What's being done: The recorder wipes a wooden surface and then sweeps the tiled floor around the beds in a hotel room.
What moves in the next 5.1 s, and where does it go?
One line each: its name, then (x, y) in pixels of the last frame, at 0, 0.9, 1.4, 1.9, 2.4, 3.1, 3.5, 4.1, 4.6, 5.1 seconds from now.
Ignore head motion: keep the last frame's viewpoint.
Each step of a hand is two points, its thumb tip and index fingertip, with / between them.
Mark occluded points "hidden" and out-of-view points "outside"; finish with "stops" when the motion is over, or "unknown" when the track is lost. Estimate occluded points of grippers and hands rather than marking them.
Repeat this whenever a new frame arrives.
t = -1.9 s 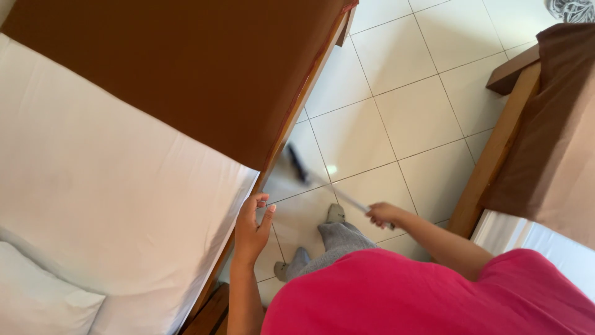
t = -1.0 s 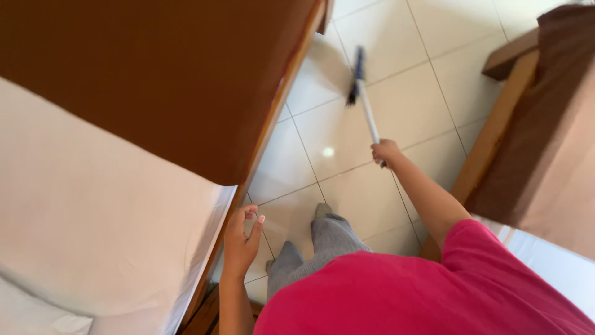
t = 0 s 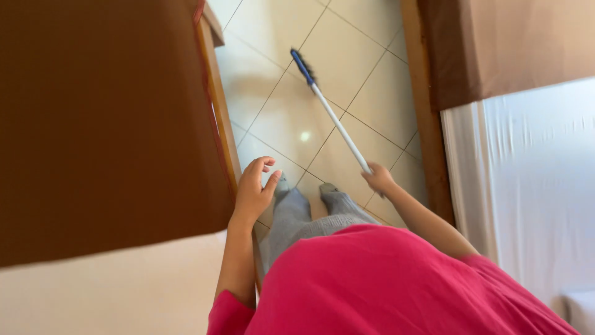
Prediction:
broom with white handle and black bristles: (331, 114) (339, 156) (386, 219) (339, 201) (381, 184) (378, 179) (408, 147) (424, 212) (430, 121) (438, 197)
left hand: (280, 172)/(273, 162) (282, 169)/(281, 155) (283, 158)/(283, 147) (309, 162)/(309, 148) (333, 149)/(334, 137) (375, 120)/(372, 110) (454, 109)/(453, 96) (470, 100)/(467, 87) (467, 62)/(465, 52) outside
right hand: (362, 173)/(364, 164) (330, 175)/(332, 178) (364, 253)/(364, 259) (313, 193)/(317, 198) (362, 234)/(364, 239) (344, 176)/(347, 179) (408, 205)/(403, 202) (402, 195)/(406, 198) (438, 171)/(434, 168) (419, 186)/(424, 189)

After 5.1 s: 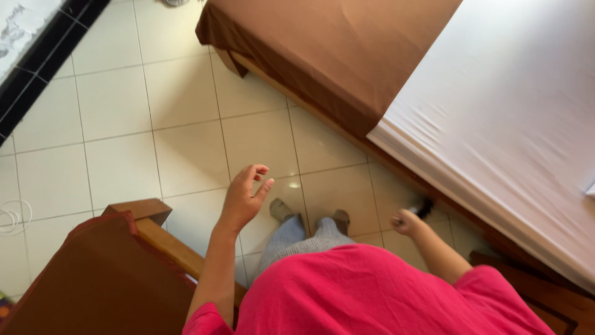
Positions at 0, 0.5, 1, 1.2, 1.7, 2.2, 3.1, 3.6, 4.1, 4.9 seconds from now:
broom with white handle and black bristles: (416, 211) (279, 167) (352, 200) (274, 192) (256, 144) (308, 136) (250, 96) (160, 125) (311, 217) (264, 179)
left hand: (273, 183)/(266, 172) (238, 181)/(231, 171) (175, 201)/(167, 193) (153, 218)/(146, 211) (135, 197)/(129, 191) (134, 166)/(127, 161) (120, 135)/(112, 137) (163, 208)/(159, 214) (254, 237)/(247, 244) (334, 281)/(331, 292)
right hand: (395, 213)/(401, 213) (321, 196)/(316, 198) (345, 211)/(351, 209) (275, 204)/(282, 202) (301, 178)/(301, 178) (289, 143)/(293, 141) (257, 113)/(256, 107) (222, 120)/(222, 118) (316, 181)/(316, 176) (272, 132)/(268, 133)

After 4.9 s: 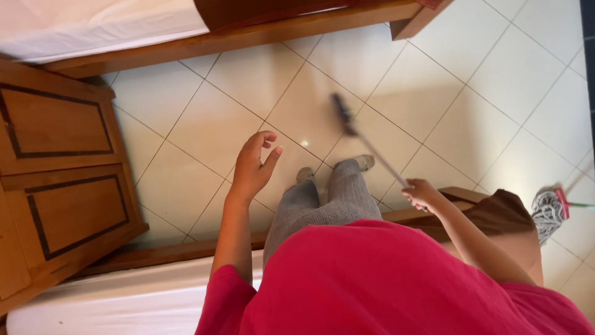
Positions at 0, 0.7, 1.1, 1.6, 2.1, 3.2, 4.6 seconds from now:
broom with white handle and black bristles: (370, 149) (357, 130) (406, 145) (289, 141) (476, 107) (514, 155) (485, 182)
left hand: (283, 149)/(275, 138) (260, 156)/(253, 146) (292, 138)/(286, 127) (313, 128)/(306, 114) (369, 82)/(364, 72) outside outside
right hand: (402, 190)/(402, 186) (396, 167)/(397, 173) (413, 185)/(411, 188) (317, 160)/(318, 162) (471, 138)/(471, 141) (462, 178)/(471, 180) (449, 173)/(449, 171)

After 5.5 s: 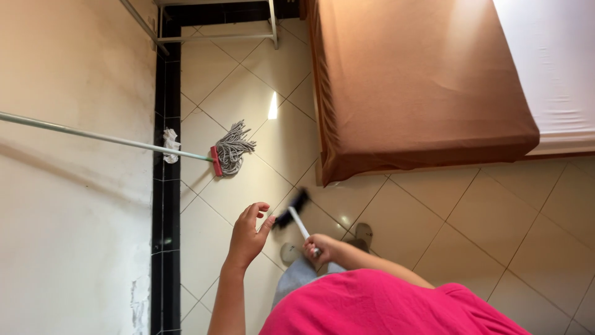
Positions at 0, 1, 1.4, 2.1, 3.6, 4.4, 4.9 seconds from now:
broom with white handle and black bristles: (297, 221) (255, 173) (294, 139) (298, 111) (267, 41) (263, 6) (232, 31)
left hand: (275, 217)/(267, 208) (186, 188)/(182, 182) (185, 133)/(181, 128) (170, 68)/(168, 66) outside outside outside
right hand: (306, 243)/(311, 242) (292, 198)/(296, 200) (290, 168)/(292, 170) (298, 134)/(299, 137) (280, 68)/(280, 67) (299, 17)/(302, 16) (242, 54)/(242, 52)

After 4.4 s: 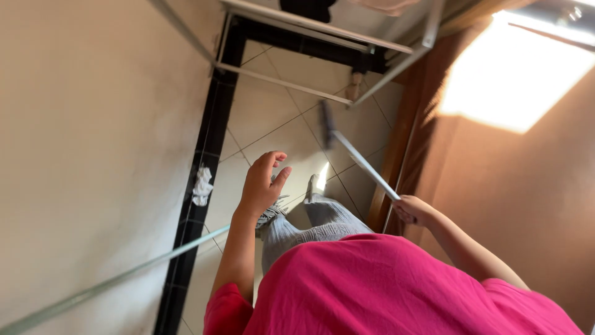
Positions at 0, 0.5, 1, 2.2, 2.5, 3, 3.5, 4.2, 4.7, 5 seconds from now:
broom with white handle and black bristles: (357, 158) (309, 161) (319, 111) (252, 34) (252, 61) (246, 54) (265, 69) (217, 161) (269, 144) (238, 188)
string mop with green handle: (167, 257) (167, 257) (167, 257) (167, 257) (167, 257) (167, 257) (167, 257) (167, 257) (84, 327) outside
left hand: (291, 168)/(284, 157) (246, 197)/(238, 189) (191, 158)/(183, 149) (146, 145)/(141, 147) (157, 142)/(149, 144) (165, 155)/(157, 158) (128, 195)/(117, 197) (66, 314)/outside (86, 281)/(92, 286) (127, 304)/(133, 307)
right hand: (393, 203)/(398, 207) (311, 198)/(312, 197) (382, 149)/(380, 149) (279, 61)/(280, 60) (279, 77)/(281, 76) (277, 72)/(276, 72) (321, 79)/(328, 79) (252, 178)/(254, 180) (301, 154)/(304, 154) (254, 187)/(255, 184)

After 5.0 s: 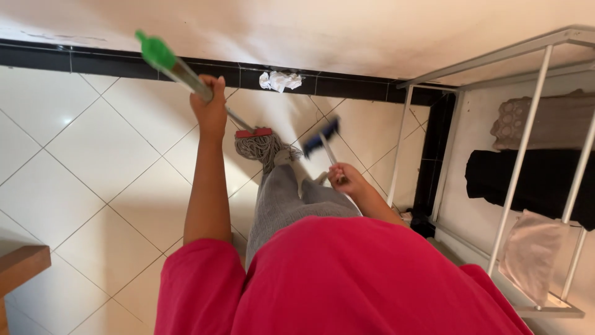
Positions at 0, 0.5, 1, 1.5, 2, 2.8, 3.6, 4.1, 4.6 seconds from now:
broom with white handle and black bristles: (327, 149) (378, 169) (313, 172) (285, 266) (304, 155) (343, 167) (387, 148) (446, 183) (474, 181)
string mop with green handle: (214, 100) (217, 206) outside (296, 329) (294, 319) (268, 311) (345, 189) (481, 59) (504, 32)
left hand: (222, 80)/(219, 87) (217, 212)/(223, 216) outside outside outside outside (421, 219)/(410, 221) (558, 50)/(535, 59) (581, 5)/(553, 15)
right hand: (332, 166)/(336, 168) (390, 190)/(398, 191) (340, 184)/(341, 185) (326, 245)/(328, 245) (346, 170)/(350, 171) (386, 197)/(384, 193) (432, 184)/(428, 177) (484, 210)/(484, 212) (514, 216)/(518, 215)

